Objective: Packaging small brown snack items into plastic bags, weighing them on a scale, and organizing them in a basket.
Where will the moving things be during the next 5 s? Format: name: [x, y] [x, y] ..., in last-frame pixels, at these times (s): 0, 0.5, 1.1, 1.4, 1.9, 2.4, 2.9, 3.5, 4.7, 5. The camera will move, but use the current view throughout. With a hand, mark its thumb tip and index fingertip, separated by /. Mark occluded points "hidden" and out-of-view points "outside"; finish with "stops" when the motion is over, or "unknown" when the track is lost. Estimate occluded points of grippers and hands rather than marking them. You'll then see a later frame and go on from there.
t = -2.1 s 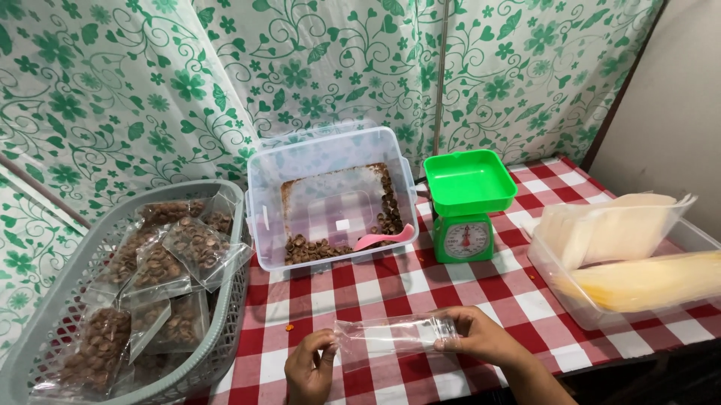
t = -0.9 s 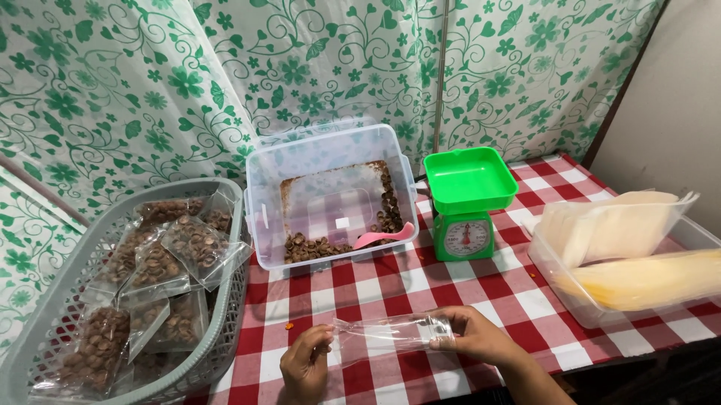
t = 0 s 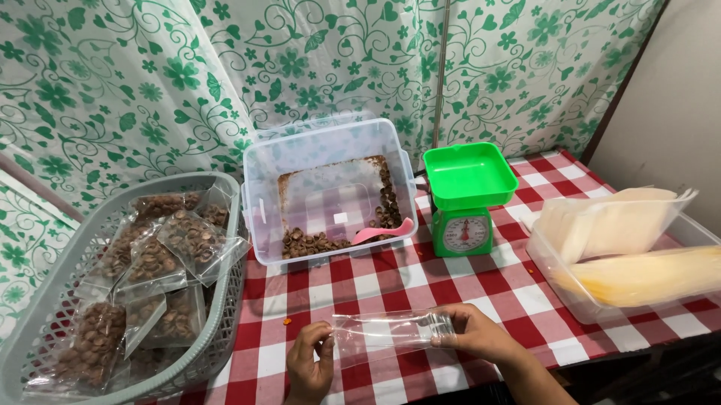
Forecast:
small clear plastic bag: [390, 333] [386, 333] [390, 333] [389, 333] [386, 334] [385, 335] [386, 334] [378, 320] [283, 278] [304, 272]
left hand: [329, 340]/[331, 331] [325, 338]/[326, 331] [332, 343]/[331, 334] [331, 344]/[329, 337] [324, 340]/[325, 337] [324, 340]/[322, 338] [324, 338]/[324, 335] [382, 346]/[360, 314] [308, 297]/[284, 240] [332, 291]/[327, 241]
right hand: [431, 344]/[417, 322] [426, 344]/[414, 322] [429, 344]/[418, 323] [429, 345]/[417, 323] [426, 346]/[412, 322] [423, 348]/[408, 322] [425, 346]/[413, 322] [409, 338]/[405, 305] [366, 220]/[367, 207] [400, 235]/[393, 231]

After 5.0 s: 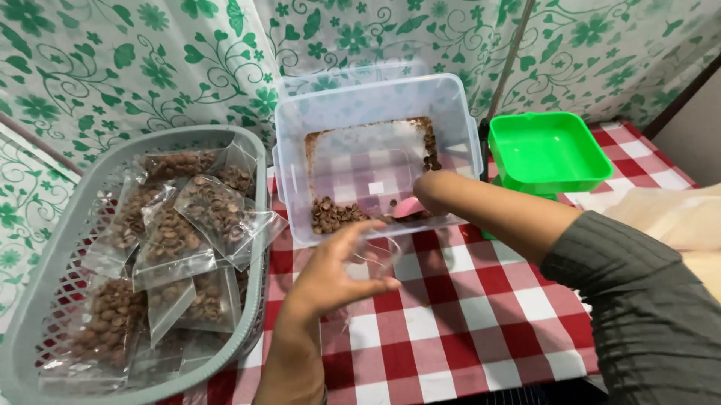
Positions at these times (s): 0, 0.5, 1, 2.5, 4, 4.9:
small clear plastic bag: [360, 268] [385, 277] [382, 285] [346, 245] [352, 177] [353, 293]
pink plastic scoop: [408, 207] [421, 138] [438, 173] [339, 182] [385, 104] [411, 205]
left hand: [399, 295]/[385, 229] [412, 306]/[397, 253] [408, 308]/[398, 253] [387, 282]/[356, 198] [387, 172]/[351, 137] [385, 310]/[355, 253]
right hand: [439, 210]/[431, 204] [421, 164]/[425, 166] [435, 190]/[437, 189] [367, 174]/[370, 182] [406, 81]/[423, 87] [421, 187]/[427, 189]

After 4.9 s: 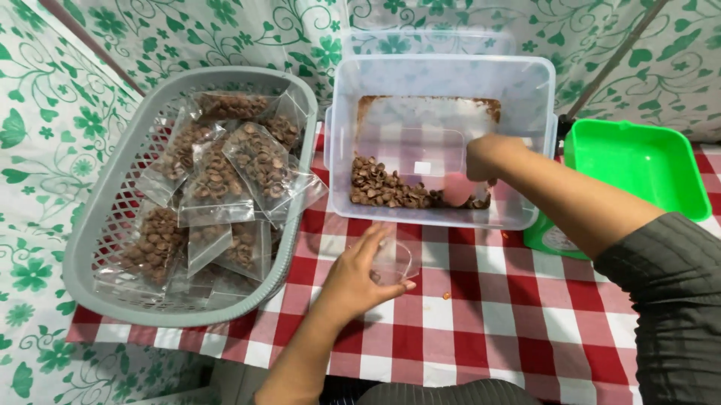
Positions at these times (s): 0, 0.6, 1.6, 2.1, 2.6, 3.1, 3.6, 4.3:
small clear plastic bag: [383, 268] [386, 261] [392, 146] [415, 153] [410, 155] [412, 147] [377, 127] [348, 253]
pink plastic scoop: [457, 188] [395, 183] [487, 105] [472, 95] [466, 80] [454, 65] [454, 151] [391, 189]
left hand: [411, 292]/[393, 229] [405, 284]/[388, 217] [434, 150]/[396, 94] [454, 163]/[425, 103] [452, 159]/[428, 106] [457, 151]/[408, 93] [417, 126]/[377, 96] [376, 294]/[324, 200]
right hand: [474, 171]/[480, 174] [403, 184]/[401, 190] [539, 102]/[537, 115] [527, 67]/[529, 79] [502, 48]/[512, 55] [504, 52]/[508, 42] [489, 147]/[489, 139] [388, 219]/[397, 184]

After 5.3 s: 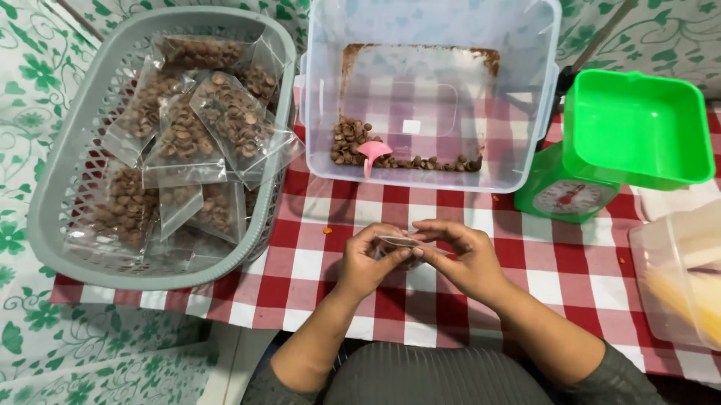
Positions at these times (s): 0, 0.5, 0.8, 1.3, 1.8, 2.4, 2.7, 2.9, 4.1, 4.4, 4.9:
small clear plastic bag: [400, 247] outside [696, 113] [661, 126] [661, 126] outside [542, 256] [437, 319] [425, 318] [427, 319] [434, 321]
left hand: [408, 253]/[402, 238] [389, 260]/[387, 241] [390, 267]/[389, 252] [392, 275]/[394, 264] [388, 279]/[391, 270] [399, 281]/[402, 269] [407, 287]/[407, 268] [431, 325]/[428, 300] [423, 320]/[425, 321] [424, 321]/[425, 322] [416, 327]/[414, 321]
right hand: [417, 254]/[416, 225] outside outside outside outside outside [592, 269]/[595, 240] [446, 316]/[438, 301] [433, 327]/[443, 322] [433, 328]/[442, 327] [438, 332]/[437, 312]

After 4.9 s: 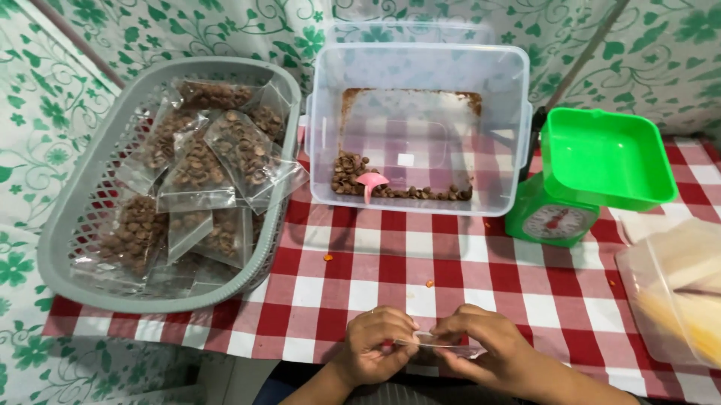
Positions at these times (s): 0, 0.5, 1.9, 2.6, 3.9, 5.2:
small clear plastic bag: [434, 347] [416, 353] [175, 283] stops
stack of yellowish plastic bags: [685, 321] [685, 321] [685, 321] outside outside outside
stack of whitish plastic bags: [687, 256] [687, 256] [687, 256] [687, 256] outside [709, 235]
left hand: [417, 349]/[415, 344] [382, 348]/[398, 338] [361, 317]/[369, 312] [395, 308]/[400, 304] [383, 314]/[388, 310] [388, 311]/[393, 309]
right hand: [438, 354]/[436, 333] [445, 347]/[428, 344] [682, 295]/outside [714, 325]/[720, 309] outside outside

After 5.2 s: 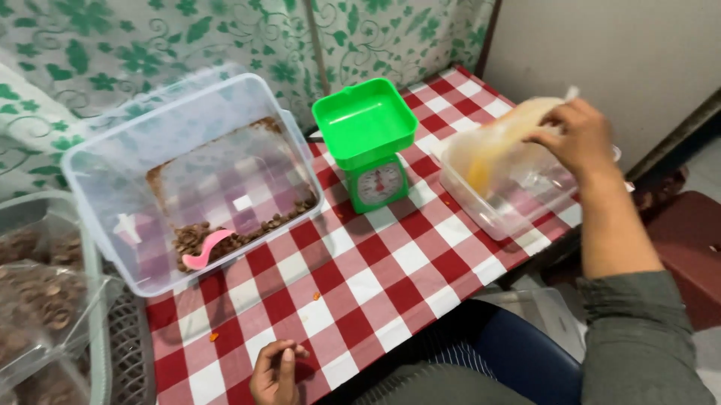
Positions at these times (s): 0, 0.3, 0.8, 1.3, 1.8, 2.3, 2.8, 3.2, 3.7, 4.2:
large clear plastic snack bin: [197, 186] [197, 186] [197, 186] [197, 186] [197, 186] [214, 180] [222, 196] [234, 208] [231, 209] [219, 209]
stack of yellowish plastic bags: [509, 141] [516, 134] [520, 141] [514, 139] [532, 187] stops
stack of whitish plastic bags: [484, 135] [486, 128] [489, 136] [477, 132] [500, 140] stops
left hand: [287, 350]/[292, 344] [284, 351]/[288, 344] [296, 336]/[300, 332] [286, 339]/[291, 333] [226, 296]/[183, 280] [239, 268]/[195, 243] [218, 269]/[211, 258] [225, 268]/[215, 253] [224, 261]/[215, 245] [238, 256]/[218, 245]
right hand: [525, 136]/[543, 121] [529, 145]/[527, 137] [525, 165]/[538, 126] [496, 156]/[509, 117] [331, 242]/[313, 201] [299, 224]/[280, 205] [293, 218]/[296, 220] [300, 225]/[298, 217] [296, 228]/[286, 212] [193, 129]/[182, 90]

